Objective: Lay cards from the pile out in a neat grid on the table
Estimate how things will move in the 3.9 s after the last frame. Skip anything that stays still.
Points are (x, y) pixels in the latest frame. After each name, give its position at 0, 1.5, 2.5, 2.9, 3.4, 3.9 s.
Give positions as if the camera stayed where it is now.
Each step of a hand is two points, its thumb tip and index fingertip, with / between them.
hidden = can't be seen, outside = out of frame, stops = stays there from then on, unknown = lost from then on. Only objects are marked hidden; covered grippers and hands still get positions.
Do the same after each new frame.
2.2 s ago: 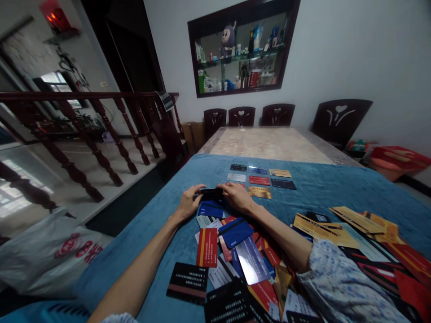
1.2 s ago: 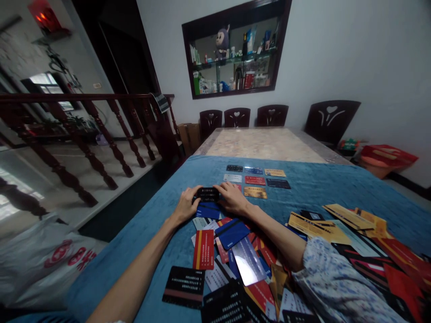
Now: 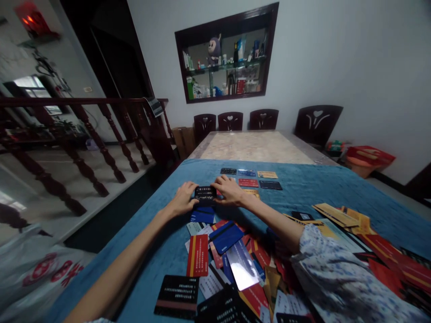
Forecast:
black card with white text: (205, 193) (228, 170) stops
left hand: (196, 201)/(201, 188) (220, 175)/(224, 170) stops
right hand: (214, 200)/(211, 188) (235, 176)/(234, 171) (236, 175)/(235, 171) (237, 174)/(236, 172) (236, 174)/(235, 172) (237, 172)/(234, 168)

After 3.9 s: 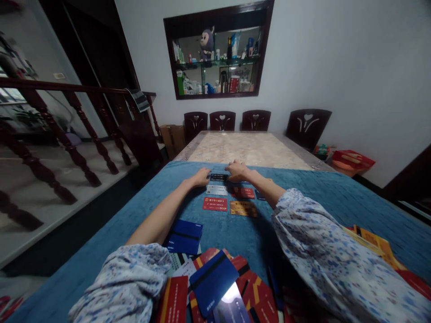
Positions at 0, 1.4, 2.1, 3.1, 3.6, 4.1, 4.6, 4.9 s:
blue card with black stripe: (185, 236) (185, 236) (185, 234) (185, 228) (185, 225) (186, 220) (188, 216) (187, 215)
left hand: (207, 181)/(212, 175) (180, 216)/(188, 210) (171, 236)/(183, 225) (172, 231)/(179, 226) (171, 223)/(179, 222) (173, 222)/(180, 209) (175, 223)/(183, 207) (175, 220)/(181, 203)
right hand: (229, 179)/(226, 173) (209, 204)/(207, 206) (196, 239)/(194, 228) (194, 233)/(195, 230) (198, 218)/(198, 220) (203, 217)/(194, 212) (205, 222)/(193, 207) (203, 222)/(194, 205)

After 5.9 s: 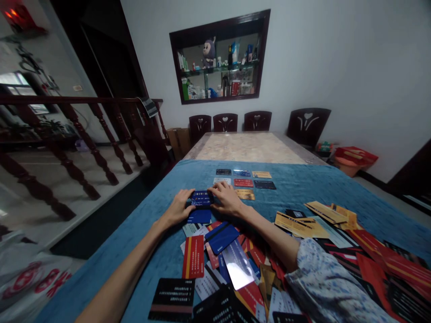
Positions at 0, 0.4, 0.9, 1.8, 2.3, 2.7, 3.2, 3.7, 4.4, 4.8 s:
blue card with black stripe: (201, 198) (201, 197) (211, 188) (237, 172) (241, 170) stops
left hand: (193, 206)/(197, 191) (194, 205)/(198, 192) (204, 196)/(207, 185) (231, 178)/(231, 171) (234, 175)/(235, 170) (235, 176)/(236, 172) (235, 176)/(236, 175) (233, 176)/(235, 175) (231, 176)/(235, 173) (227, 187)/(232, 182)
right hand: (212, 205)/(207, 191) (212, 204)/(209, 192) (222, 196)/(219, 186) (247, 178)/(243, 172) (248, 175)/(246, 170) (249, 176)/(246, 171) (250, 176)/(246, 173) (250, 175)/(247, 173) (251, 176)/(247, 171) (245, 182)/(242, 177)

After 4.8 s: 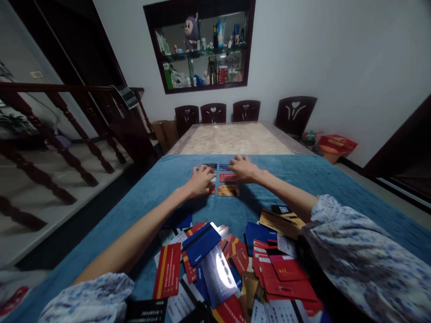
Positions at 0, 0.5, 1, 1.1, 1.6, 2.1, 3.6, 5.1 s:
blue card with black stripe: (201, 242) (201, 242) (201, 242) (200, 244) (205, 237) (218, 229) (221, 219) (221, 202)
left hand: (211, 185)/(217, 179) (198, 202)/(204, 198) (191, 228)/(195, 226) (191, 233)/(195, 229) (200, 252)/(206, 233) (201, 243)/(208, 230) (212, 216)/(217, 216) (210, 210)/(210, 217)
right hand: (230, 178)/(228, 173) (221, 196)/(216, 192) (210, 249)/(201, 228) (210, 256)/(199, 230) (221, 246)/(211, 231) (235, 236)/(227, 219) (227, 216)/(227, 215) (229, 199)/(228, 199)

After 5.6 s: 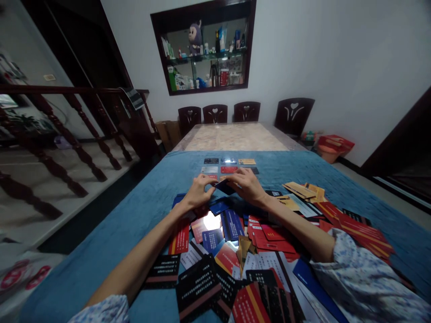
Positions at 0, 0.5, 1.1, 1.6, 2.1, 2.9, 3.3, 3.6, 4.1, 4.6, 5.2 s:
blue card with black stripe: (224, 187) (221, 188) (218, 188) (219, 188) (221, 185) (222, 182) (225, 175) (227, 168) (228, 158) stops
left hand: (214, 188)/(219, 185) (213, 190)/(215, 193) (206, 192)/(213, 184) (205, 192)/(213, 186) (208, 191)/(214, 181) (212, 192)/(218, 178) (216, 186)/(221, 175) (219, 178)/(224, 168) (221, 168)/(223, 161) stops
right hand: (228, 182)/(224, 181) (228, 187)/(224, 186) (231, 190)/(223, 185) (232, 195)/(222, 184) (231, 193)/(222, 178) (231, 192)/(224, 177) (235, 185)/(228, 175) (237, 177)/(231, 169) (236, 167)/(232, 160) stops

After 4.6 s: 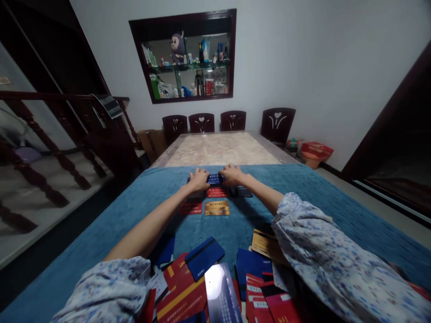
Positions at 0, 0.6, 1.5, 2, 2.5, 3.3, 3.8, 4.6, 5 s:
gold card with black stripe: (267, 246) (267, 246) (267, 246) (267, 246) (267, 246) (267, 246) (274, 252) (277, 251) (272, 241)
left hand: (209, 186)/(211, 179) (207, 186)/(211, 181) (207, 185)/(210, 182) (211, 185)/(215, 181) (217, 197)/(223, 191) (243, 233)/(249, 223) (265, 254)/(269, 241) (263, 249)/(266, 248) (254, 238)/(262, 240)
right hand: (224, 184)/(220, 177) (224, 184)/(220, 179) (225, 183)/(222, 180) (226, 182)/(226, 177) (236, 189)/(233, 187) (271, 234)/(269, 230) (278, 262)/(276, 242) (285, 256)/(281, 250) (283, 240)/(281, 244)

